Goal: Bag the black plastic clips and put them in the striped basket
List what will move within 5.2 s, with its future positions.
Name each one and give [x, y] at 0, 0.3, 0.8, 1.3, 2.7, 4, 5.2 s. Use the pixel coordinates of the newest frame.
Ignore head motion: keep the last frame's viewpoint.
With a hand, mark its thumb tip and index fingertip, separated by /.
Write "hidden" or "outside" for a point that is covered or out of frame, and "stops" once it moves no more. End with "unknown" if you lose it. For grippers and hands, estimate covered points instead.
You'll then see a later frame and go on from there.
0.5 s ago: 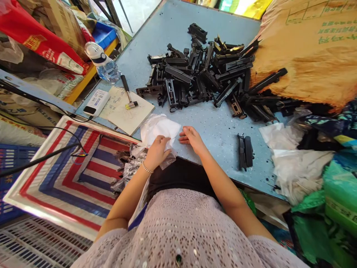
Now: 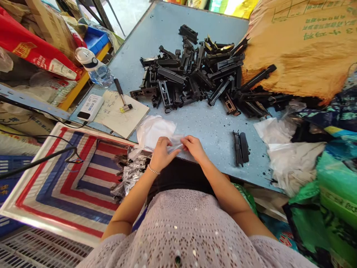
black plastic clip: [240, 148] [240, 148] [226, 152] [188, 151] [183, 147] [186, 143] hidden
clear plastic bag: [176, 144] [182, 141] [181, 133] [170, 128] [166, 130] [178, 136] hidden
left hand: [178, 148]/[172, 144] [173, 138]/[172, 140] [181, 145]/[187, 137] [168, 145]/[173, 131] [159, 140]/[157, 122] [177, 151]/[183, 136] [137, 163]/[134, 162]
right hand: [179, 139]/[181, 144] [193, 138]/[197, 144] [226, 154]/[217, 151] [189, 150]/[186, 149] [190, 149]/[190, 132] [191, 142]/[194, 126] [185, 142]/[184, 143]

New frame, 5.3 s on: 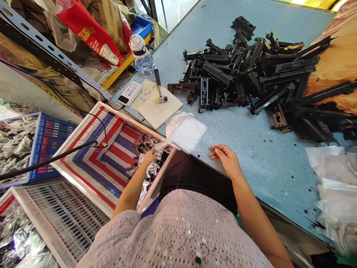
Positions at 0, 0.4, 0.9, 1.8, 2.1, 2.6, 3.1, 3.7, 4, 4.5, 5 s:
black plastic clip: hidden hidden [260, 116] [266, 153] [266, 162] [310, 168] stops
black plastic clip: hidden hidden [292, 114] [292, 114] [292, 118] [253, 144] [236, 143] [265, 164] stops
black plastic clip: hidden hidden [286, 100] [286, 100] [286, 100] [286, 100] [286, 100] [252, 130] [252, 144] [223, 142] [243, 156]
black plastic clip: hidden hidden hidden hidden hidden hidden hidden hidden [286, 101] [286, 101] [250, 122]
left hand: [161, 156]/[159, 154] [201, 127]/[204, 122] [228, 123]/[223, 112] [243, 146]/[234, 133] [235, 152]/[235, 140] [256, 139]/[252, 127] [232, 133]/[224, 121] [241, 120]/[247, 128] [251, 136]/[246, 139] [225, 147]/[216, 128] [243, 126]/[239, 116]
right hand: [216, 149]/[213, 148] [212, 145]/[210, 146] [254, 132]/[249, 128] outside/[334, 124] [281, 125]/[290, 117] [259, 139]/[255, 144] [236, 140]/[233, 144] [253, 140]/[240, 146] [255, 121]/[249, 129] [255, 115]/[249, 112] [246, 132]/[240, 130]

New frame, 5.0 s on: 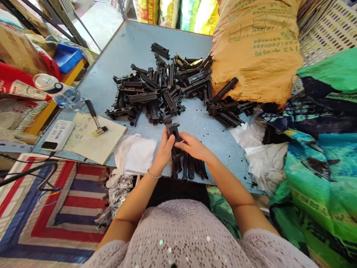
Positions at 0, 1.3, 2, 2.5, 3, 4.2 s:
black plastic clip: [189, 166] [189, 166] [189, 166] [189, 166] [203, 163] [204, 164]
black plastic clip: [177, 163] [177, 163] [178, 157] [191, 158] stops
black plastic clip: [173, 134] hidden [168, 157] [177, 153] stops
black plastic clip: hidden [156, 139] [151, 151] [164, 155] hidden [149, 139]
left hand: [172, 137]/[171, 127] [157, 134]/[161, 132] [156, 146]/[152, 140] [165, 150]/[166, 148] unknown
right hand: [177, 141]/[174, 139] [168, 147]/[166, 145] [171, 162]/[175, 161] [165, 176]/[170, 171] [198, 156]/[197, 152] [151, 150]/[150, 152]

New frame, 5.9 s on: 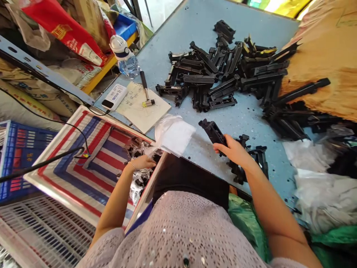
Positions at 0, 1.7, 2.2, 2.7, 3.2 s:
black plastic clip: [239, 160] [239, 160] [241, 153] [230, 153] [211, 133]
black plastic clip: [214, 134] [191, 131] [146, 166] hidden hidden
clear plastic bag: [177, 136] [187, 131] [146, 170] hidden hidden
left hand: [156, 164]/[156, 164] [191, 158]/[203, 144] [146, 167]/[149, 164] [169, 166]/[168, 167] [181, 135]/[178, 134]
right hand: [214, 143]/[214, 142] [193, 152]/[195, 134] [237, 156]/[240, 156] [244, 147]/[231, 140] [214, 144]/[208, 142]

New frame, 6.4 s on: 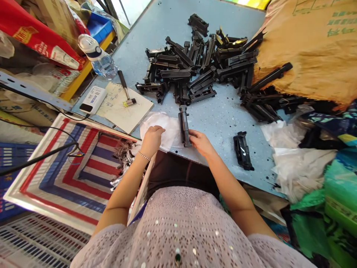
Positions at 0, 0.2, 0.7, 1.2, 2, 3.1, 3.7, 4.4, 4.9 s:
black plastic clip: [243, 151] [243, 151] [243, 151] [242, 144] [244, 152] [246, 149] [206, 156] [203, 137] hidden
black plastic clip: [184, 127] [180, 143] [170, 135] hidden hidden hidden hidden hidden hidden
clear plastic bag: [166, 130] [174, 130] [171, 132] hidden hidden hidden hidden hidden hidden
clear plastic bag: hidden hidden hidden [163, 131] [163, 131] [179, 121] [193, 133] [195, 136] hidden
left hand: [161, 134]/[166, 131] [163, 134]/[168, 122] [177, 164]/[184, 152] [148, 161]/[147, 159] [175, 157]/[177, 155] [181, 133]/[176, 131] [188, 136]/[193, 131] [199, 166]/[214, 155] [142, 169]/[140, 168]
right hand: [186, 137]/[183, 133] [186, 149]/[182, 146] [177, 154]/[175, 148] [228, 151]/[230, 140] [188, 167]/[187, 153] [248, 148]/[235, 141] [208, 163]/[201, 166] [201, 153]/[202, 146] [200, 151]/[197, 149]

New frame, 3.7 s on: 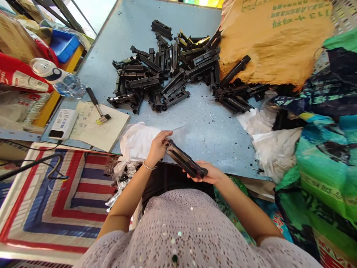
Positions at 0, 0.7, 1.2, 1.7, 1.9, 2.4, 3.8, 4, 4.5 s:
black plastic clip: [186, 159] [178, 141] hidden hidden hidden hidden hidden hidden hidden
black plastic clip: [177, 98] [177, 98] [177, 98] [177, 98] [173, 107] [183, 137] [196, 142] stops
black plastic clip: hidden hidden hidden hidden hidden [180, 88] [175, 131] [174, 133] [179, 142]
left hand: [168, 141]/[172, 135] [182, 170]/[192, 157] [132, 183]/[130, 182] [143, 175]/[144, 176] [164, 164]/[168, 156] [187, 136]/[182, 126] [178, 126]/[177, 124] [175, 127]/[176, 126] [179, 138]/[172, 131]
right hand: [191, 165]/[186, 168] [183, 155]/[183, 148] [182, 154]/[180, 152] [181, 114]/[174, 104] [177, 112]/[180, 108] [191, 117]/[189, 127] [179, 125]/[182, 131] [175, 149]/[180, 151] [228, 92]/[231, 82]

